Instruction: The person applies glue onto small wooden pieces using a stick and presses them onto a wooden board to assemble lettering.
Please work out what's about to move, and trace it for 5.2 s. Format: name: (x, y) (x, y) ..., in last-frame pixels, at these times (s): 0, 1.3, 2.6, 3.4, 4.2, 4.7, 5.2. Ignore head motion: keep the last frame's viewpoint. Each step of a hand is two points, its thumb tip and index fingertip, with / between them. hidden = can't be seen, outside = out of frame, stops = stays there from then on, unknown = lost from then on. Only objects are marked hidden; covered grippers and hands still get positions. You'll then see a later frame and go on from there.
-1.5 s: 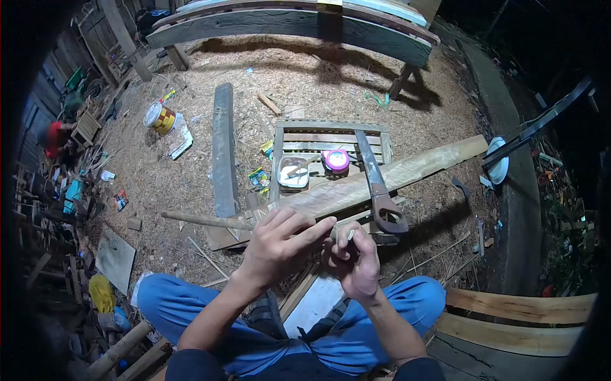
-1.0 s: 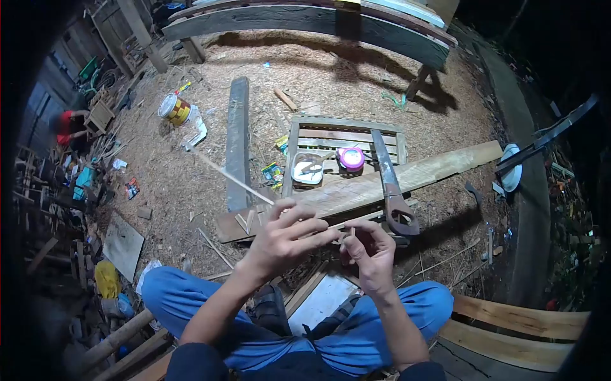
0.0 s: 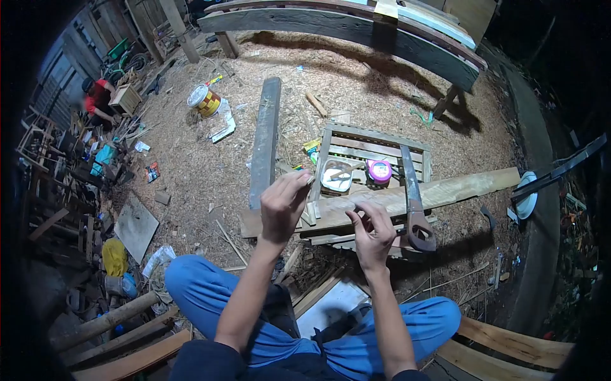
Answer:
long thin wooden strip: (292, 171) hidden (199, 266) stops
tiny wooden chip: (355, 211) (344, 192) (344, 192) (333, 212) (328, 209) hidden hidden
left hand: (308, 187)/(307, 178) (321, 170)/(317, 169) (324, 224)/(318, 204) (325, 254)/(327, 244) (325, 233)/(327, 212) (331, 229)/(333, 220) (330, 208)/(327, 202)
right hand: (351, 214)/(358, 203) (344, 196)/(349, 192) (342, 196)/(347, 191) (336, 216)/(337, 210) (331, 212)/(331, 204) (348, 219)/(345, 206) (334, 214)/(338, 206)

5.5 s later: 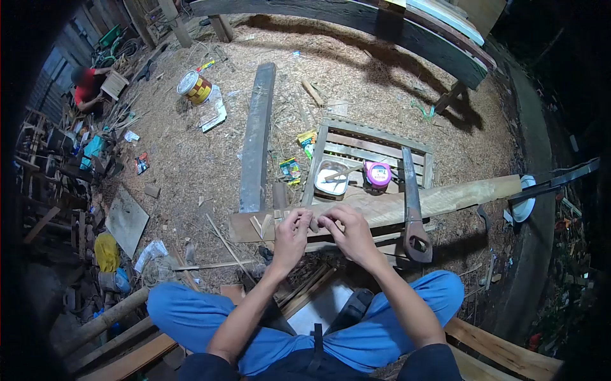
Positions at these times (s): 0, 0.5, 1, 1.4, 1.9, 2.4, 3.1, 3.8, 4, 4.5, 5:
short flat wooden piece: (313, 223) (309, 204) (325, 193) (330, 195) (314, 190) (281, 215) (294, 224) (320, 230) (325, 230) (306, 216) (327, 231)
wooden glue applicator stick: (343, 172) (343, 172) (347, 179) (358, 169) (359, 159) (343, 178) (324, 185) (337, 190) (339, 190) (338, 186) (348, 186)
left hand: (312, 215)/(313, 214) (314, 202)/(313, 193) (327, 194)/(324, 186) (335, 197)/(332, 189) (314, 194)/(314, 188) (281, 210)/(276, 198) (306, 225)/(305, 210) (328, 250)/(322, 210) (330, 251)/(323, 207) (314, 235)/(302, 199) (329, 247)/(325, 210)
right hand: (323, 224)/(324, 217) (355, 187)/(357, 166) (356, 188)/(357, 179) (365, 185)/(365, 175) (377, 178)/(378, 175) (361, 204)/(367, 203) (330, 218)/(326, 211) (323, 220)/(325, 218) (327, 219)/(328, 220) (342, 209)/(341, 189) (323, 219)/(337, 191)

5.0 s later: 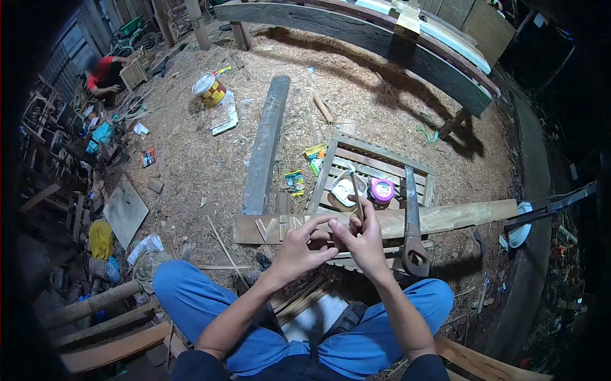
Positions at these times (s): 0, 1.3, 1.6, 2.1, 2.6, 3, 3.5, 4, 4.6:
short flat wooden piece: (334, 234) (312, 215) (316, 217) (316, 217) (320, 220) (321, 220) (321, 221) stops
wooden glue applicator stick: (357, 193) (338, 213) (337, 216) (340, 218) (342, 217) (343, 217) (344, 214) (336, 223) (342, 221)
left hand: (334, 250)/(333, 215) (317, 235)/(310, 196) (320, 236)/(312, 200) (320, 236)/(312, 200) (322, 240)/(317, 203) (323, 240)/(319, 202) (320, 239)/(319, 204) (314, 240)/(315, 204) (315, 243)/(318, 205)
right hand: (332, 222)/(346, 198) (355, 219)/(347, 204) (355, 223)/(348, 209) (360, 223)/(351, 210) (363, 224)/(351, 209) (365, 224)/(352, 209) (366, 221)/(354, 204) (353, 229)/(342, 215) (361, 227)/(349, 215)

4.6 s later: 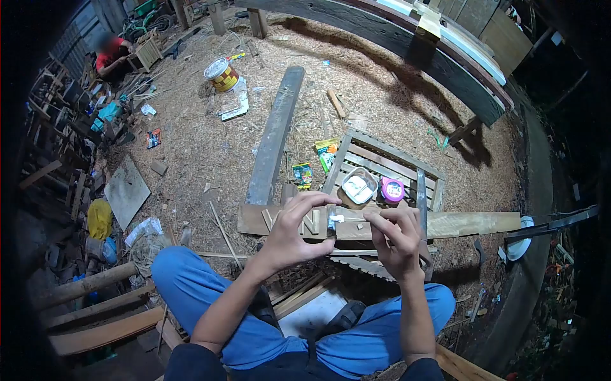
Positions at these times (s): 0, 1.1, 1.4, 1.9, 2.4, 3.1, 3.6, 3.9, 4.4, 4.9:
short flat wooden piece: (332, 221) (334, 220) (338, 225) (338, 221) (342, 230) (339, 228) stops
wooden glue applicator stick: (357, 219) (356, 221) (359, 219) (359, 224) (364, 230) (366, 228) (365, 226) (364, 222) stops
left hand: (328, 239)/(335, 200) (333, 240)/(336, 200) (333, 244)/(340, 206) (333, 243)/(338, 202) (340, 251)/(345, 209) (339, 248)/(338, 205) (338, 248)/(338, 205) (336, 243)/(340, 203) (338, 241)/(339, 201) (341, 246)/(338, 202)
right hand: (375, 226)/(366, 214) (374, 231)/(365, 218) (380, 226)/(368, 216) (375, 231)/(367, 217) (372, 231)/(370, 224) (375, 228)/(374, 224) (376, 229)/(375, 224) (378, 225)/(378, 220) stops

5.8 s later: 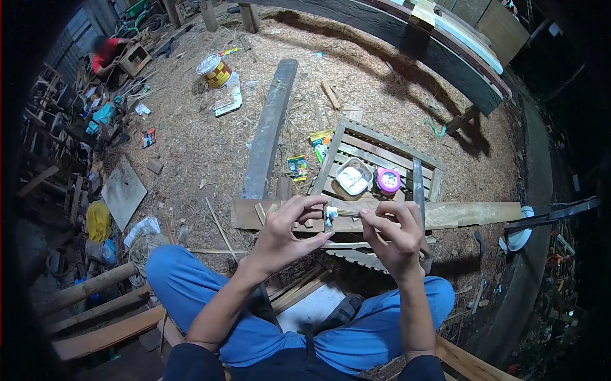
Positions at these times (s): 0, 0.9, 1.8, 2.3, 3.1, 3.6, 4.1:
short flat wooden piece: (328, 218) (328, 218) (330, 229) (333, 230) (330, 228) (329, 227) (333, 236)
wooden glue applicator stick: (354, 214) (355, 218) (369, 224) (367, 218) (366, 222) (356, 231) (362, 221)
left hand: (326, 235)/(326, 199) (329, 241)/(322, 199) (330, 251)/(329, 206) (330, 252)/(331, 211) (327, 250)/(331, 209) (325, 248)/(329, 208) (327, 255)/(330, 213)
right hand: (368, 223)/(363, 213) (367, 237)/(360, 229) (379, 235)/(373, 238) (372, 230)/(372, 230) (371, 230)/(375, 231) (363, 238)/(362, 238) (368, 232)/(372, 231)

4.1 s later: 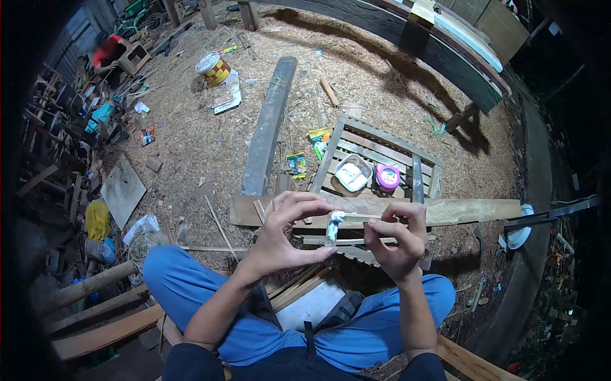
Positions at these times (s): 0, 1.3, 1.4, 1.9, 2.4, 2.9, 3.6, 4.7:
wooden glue applicator stick: (362, 216) (361, 223) (363, 217) (361, 225) (358, 229) (360, 224) (360, 223) (371, 217)
left hand: (326, 250)/(329, 207) (330, 251)/(330, 209) (329, 251)/(332, 212) (330, 251)/(329, 213) (333, 258)/(334, 216) stops

